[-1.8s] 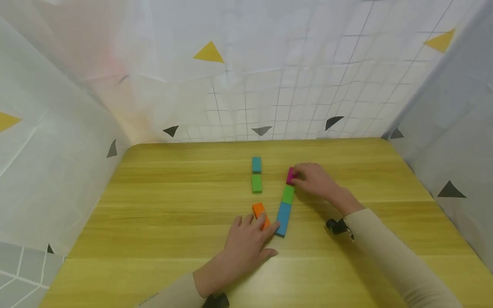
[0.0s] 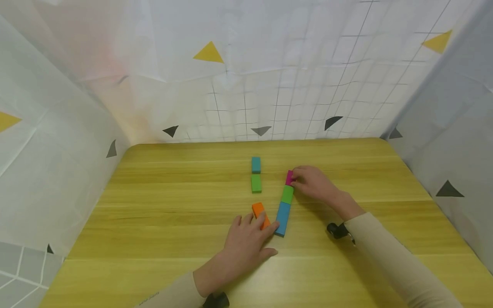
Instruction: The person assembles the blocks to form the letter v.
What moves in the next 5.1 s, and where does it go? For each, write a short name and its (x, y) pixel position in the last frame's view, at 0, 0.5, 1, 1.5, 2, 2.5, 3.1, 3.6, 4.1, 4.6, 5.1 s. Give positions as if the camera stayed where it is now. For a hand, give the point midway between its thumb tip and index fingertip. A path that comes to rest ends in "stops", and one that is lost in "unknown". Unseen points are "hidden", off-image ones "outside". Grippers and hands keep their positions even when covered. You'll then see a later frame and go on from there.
left hand: (284, 238) (284, 238) (284, 238) (284, 238) (284, 238) (283, 237) (283, 230) (279, 222) (272, 212) (266, 201) (263, 194)

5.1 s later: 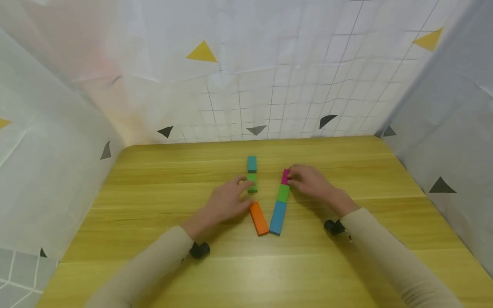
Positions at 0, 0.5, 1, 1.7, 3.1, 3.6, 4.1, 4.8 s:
green block: (253, 182) (253, 182) (253, 183) (253, 183) (250, 184) (251, 187) (250, 191) (250, 192)

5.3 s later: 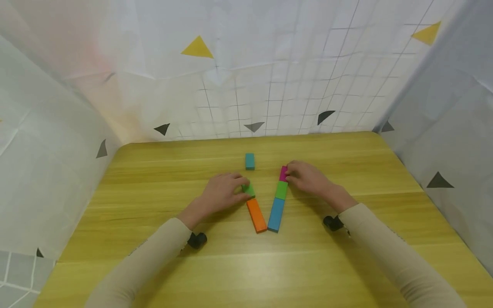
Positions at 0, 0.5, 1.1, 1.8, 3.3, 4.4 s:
left hand: (255, 192) (255, 193) (254, 194) (255, 195) (256, 194) (253, 180)

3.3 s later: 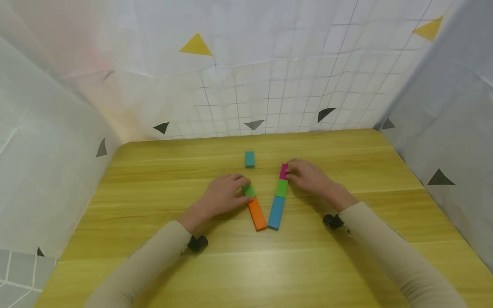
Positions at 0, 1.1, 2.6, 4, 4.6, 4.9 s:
left hand: (257, 193) (253, 178) (252, 161) (256, 163) stops

